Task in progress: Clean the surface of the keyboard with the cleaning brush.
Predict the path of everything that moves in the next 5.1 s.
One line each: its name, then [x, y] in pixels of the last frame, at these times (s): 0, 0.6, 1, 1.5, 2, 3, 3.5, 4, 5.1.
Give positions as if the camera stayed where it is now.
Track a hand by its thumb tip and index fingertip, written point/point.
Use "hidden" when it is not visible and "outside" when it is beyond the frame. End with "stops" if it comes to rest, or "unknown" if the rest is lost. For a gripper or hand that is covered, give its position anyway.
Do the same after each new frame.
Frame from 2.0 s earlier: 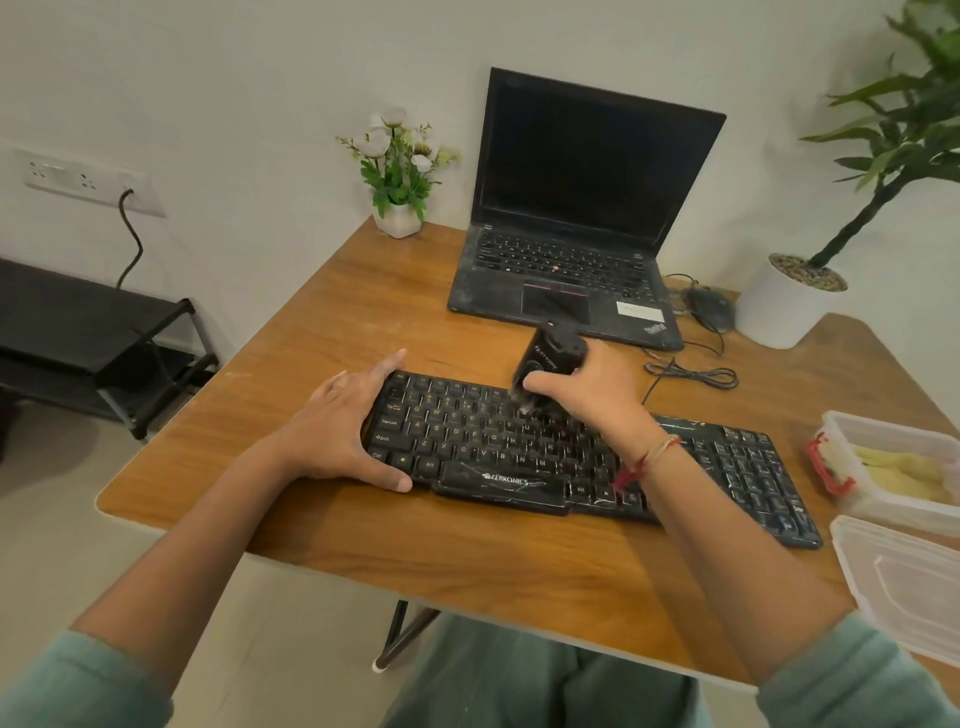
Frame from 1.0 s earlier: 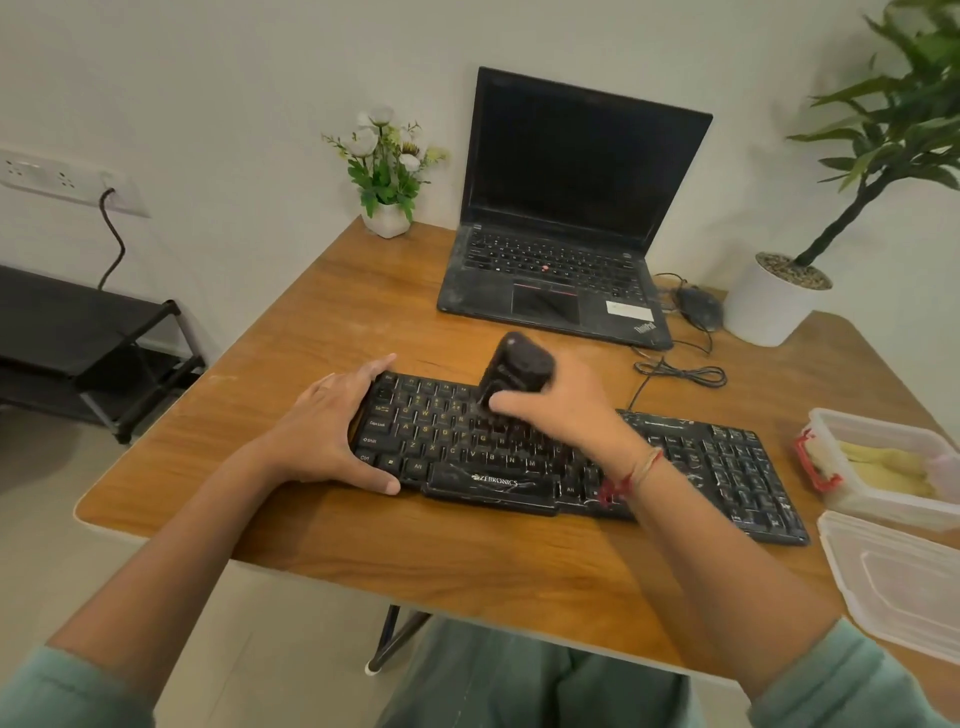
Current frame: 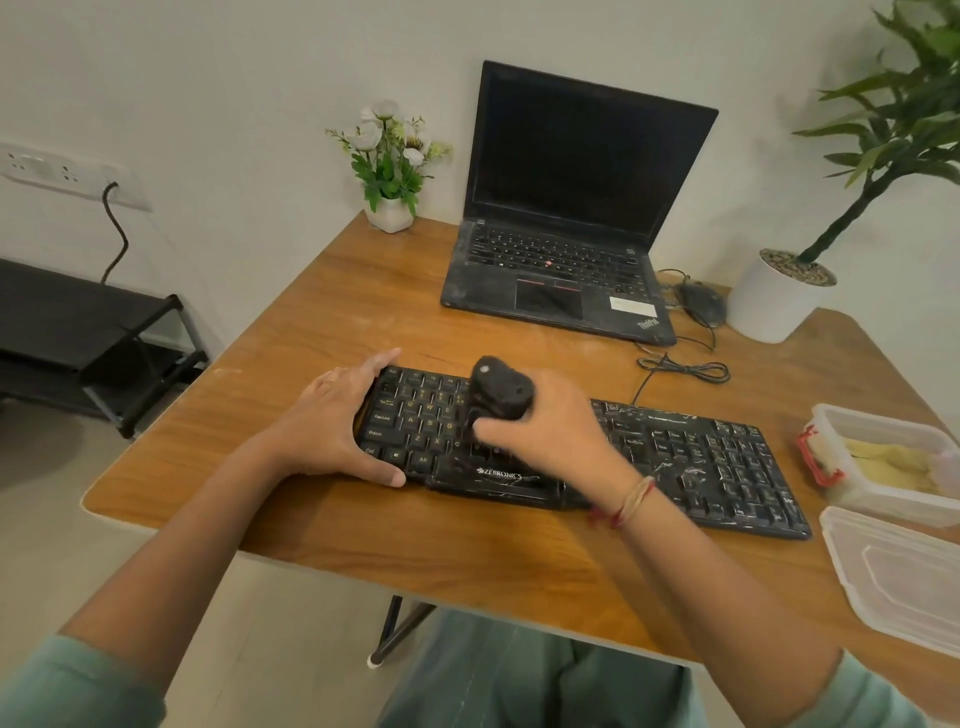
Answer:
black cleaning brush: [495, 399] [516, 388] [480, 438] [547, 427] [572, 425] [522, 449] [538, 428] [563, 419] [557, 432]
right hand: [472, 425]/[497, 420] [490, 410]/[524, 415] [457, 459]/[491, 462] [516, 442]/[536, 448] [544, 439]/[579, 457] [498, 482]/[510, 463] [504, 452]/[527, 453] [536, 432]/[559, 448] [526, 446]/[541, 444]

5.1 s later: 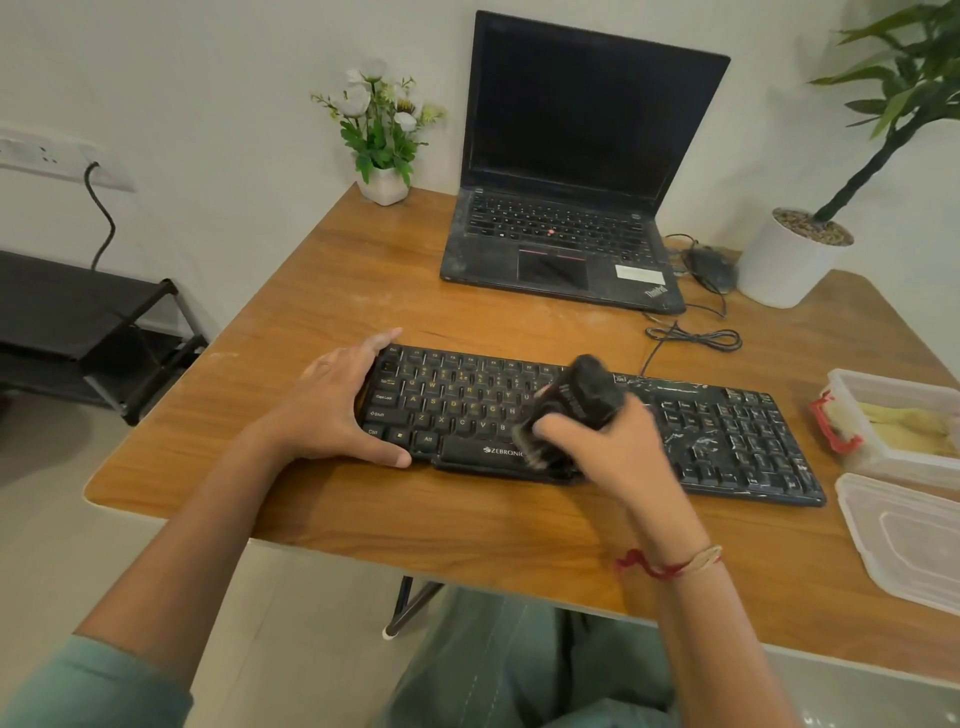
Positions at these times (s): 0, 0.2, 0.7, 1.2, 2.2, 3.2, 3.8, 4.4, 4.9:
black cleaning brush: [567, 407] [569, 404] [580, 362] [560, 331] [591, 337] [575, 369] [544, 342] [581, 324] [576, 384]
right hand: [535, 422]/[551, 419] [537, 424]/[561, 427] [551, 382]/[570, 377] [535, 355]/[552, 341] [567, 355]/[581, 338] [555, 403]/[560, 377] [525, 368]/[543, 349] [556, 345]/[571, 324] [557, 417]/[556, 387]

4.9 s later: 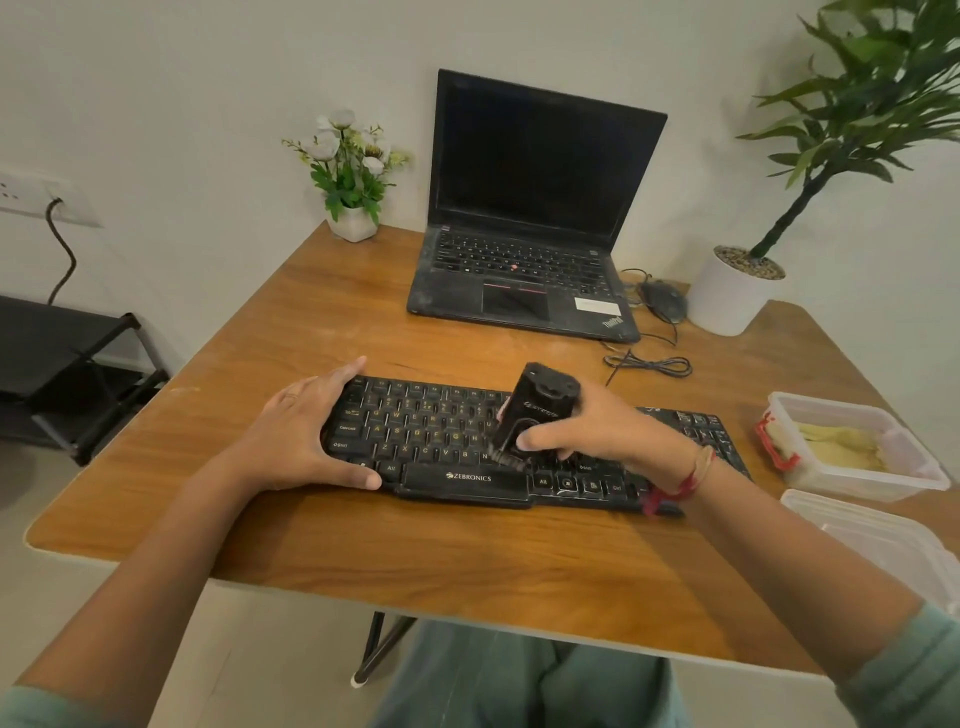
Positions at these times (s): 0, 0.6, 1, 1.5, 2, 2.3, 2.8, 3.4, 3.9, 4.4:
black cleaning brush: [534, 411] [581, 368] [563, 376] [535, 411] [576, 383] [561, 402] [600, 384] [570, 416] [595, 382] [554, 410]
right hand: [516, 443]/[516, 414] [558, 390]/[566, 372] [542, 402]/[550, 379] [519, 443]/[521, 409] [553, 403]/[563, 379] [537, 431]/[535, 404] [574, 399]/[585, 382] [552, 448]/[545, 419] [573, 399]/[582, 376] [537, 439]/[543, 408]

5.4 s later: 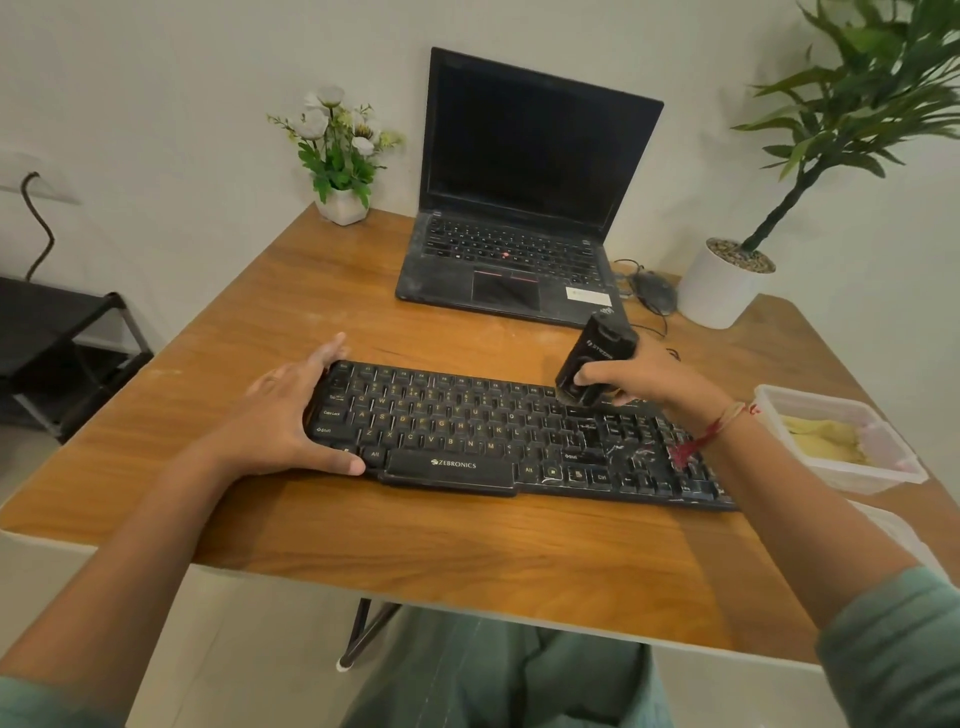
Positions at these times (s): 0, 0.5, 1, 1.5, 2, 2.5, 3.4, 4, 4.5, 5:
black cleaning brush: [594, 359] [610, 353] [606, 358] [595, 356] [666, 370] [613, 365] [670, 362] [634, 360] [677, 366] [670, 367]
right hand: [579, 377]/[585, 358] [594, 372]/[599, 350] [594, 374]/[593, 347] [580, 374]/[584, 354] [655, 394]/[653, 364] [605, 399]/[596, 365] [657, 389]/[651, 359] [616, 377]/[621, 359] [659, 391]/[661, 365] [660, 389]/[655, 358]

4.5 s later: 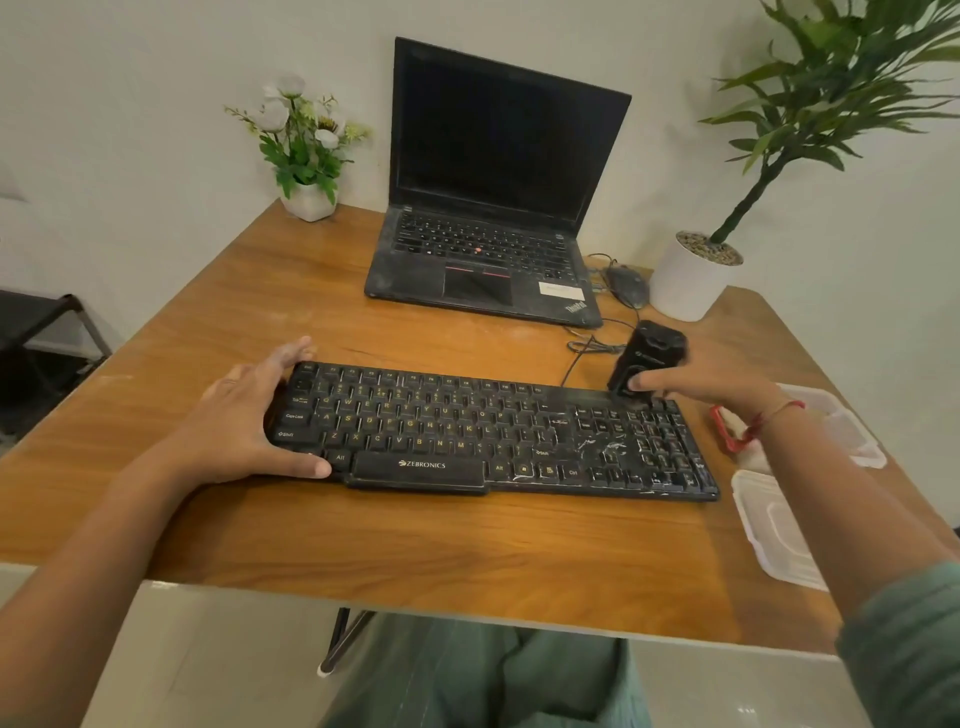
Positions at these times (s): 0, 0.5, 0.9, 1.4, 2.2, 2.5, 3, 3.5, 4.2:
black cleaning brush: [646, 360] [640, 361] [585, 360] [564, 356] [584, 365] [567, 378] [537, 402] [576, 389] [590, 387]
right hand: [629, 385]/[631, 359] [630, 383]/[625, 353] [574, 385]/[578, 356] [547, 371]/[557, 349] [560, 387]/[581, 372] [546, 403]/[556, 385] [517, 440]/[521, 411] [552, 413]/[562, 389] [565, 411]/[584, 396]

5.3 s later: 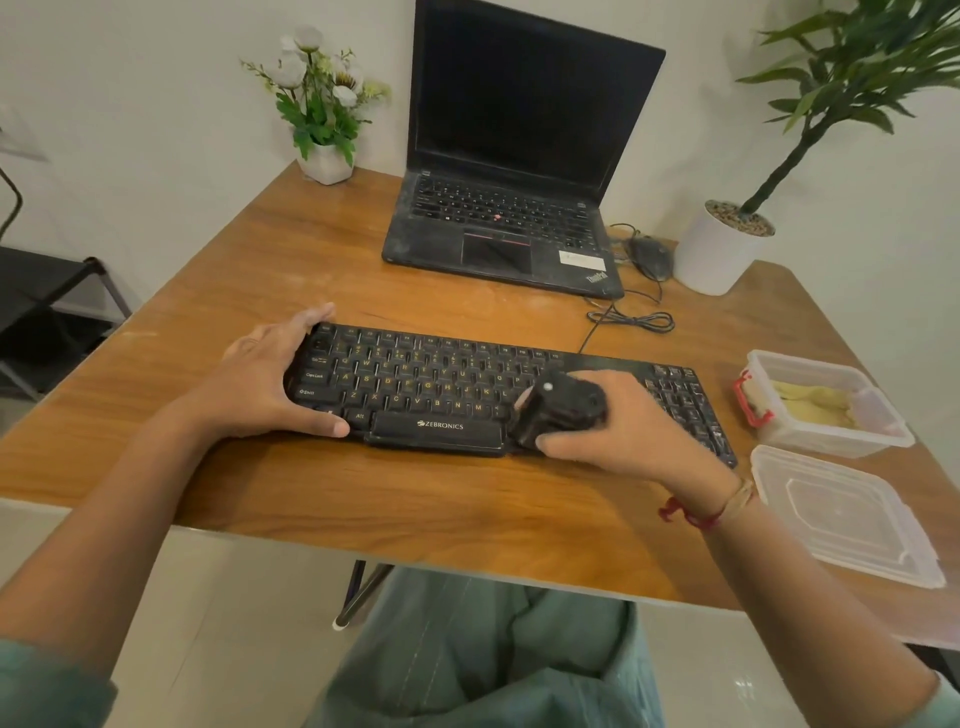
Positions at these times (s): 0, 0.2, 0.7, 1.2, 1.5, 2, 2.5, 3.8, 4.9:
black cleaning brush: [557, 410] [599, 401] [592, 439] [639, 420] [579, 407] [548, 406] [682, 379] [621, 354] [667, 359]
right hand: [539, 448]/[542, 425] [578, 431]/[572, 407] [570, 465]/[546, 429] [615, 453]/[595, 419] [553, 440]/[537, 406] [527, 433]/[511, 397] [649, 391]/[666, 394] [599, 373]/[611, 351] [640, 376]/[653, 365]

